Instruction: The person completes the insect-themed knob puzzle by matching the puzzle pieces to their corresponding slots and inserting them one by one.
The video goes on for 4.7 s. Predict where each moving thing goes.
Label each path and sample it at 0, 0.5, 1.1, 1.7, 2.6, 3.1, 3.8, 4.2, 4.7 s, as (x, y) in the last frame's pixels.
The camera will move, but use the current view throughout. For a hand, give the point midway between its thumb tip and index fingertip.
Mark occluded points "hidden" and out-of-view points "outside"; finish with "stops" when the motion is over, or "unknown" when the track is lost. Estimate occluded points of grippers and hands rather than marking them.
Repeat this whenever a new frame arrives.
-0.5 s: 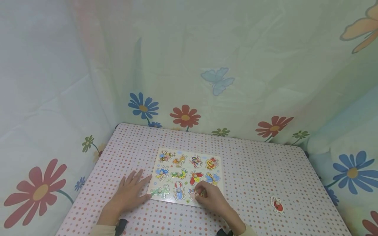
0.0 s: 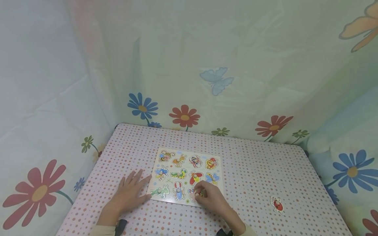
red ladybug puzzle piece: (278, 205) (278, 205) (278, 205) (278, 204) (278, 204) (277, 204) (261, 197) (243, 191) (226, 190)
right hand: (203, 192) (218, 185) (253, 183) (278, 189) (287, 199) (285, 199) (270, 192) (252, 188) (233, 187)

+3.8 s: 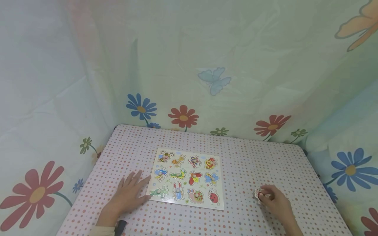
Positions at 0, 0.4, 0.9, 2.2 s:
red ladybug puzzle piece: (260, 196) (242, 191) (225, 190) (214, 196)
right hand: (269, 191) (251, 187) (232, 187) (219, 192)

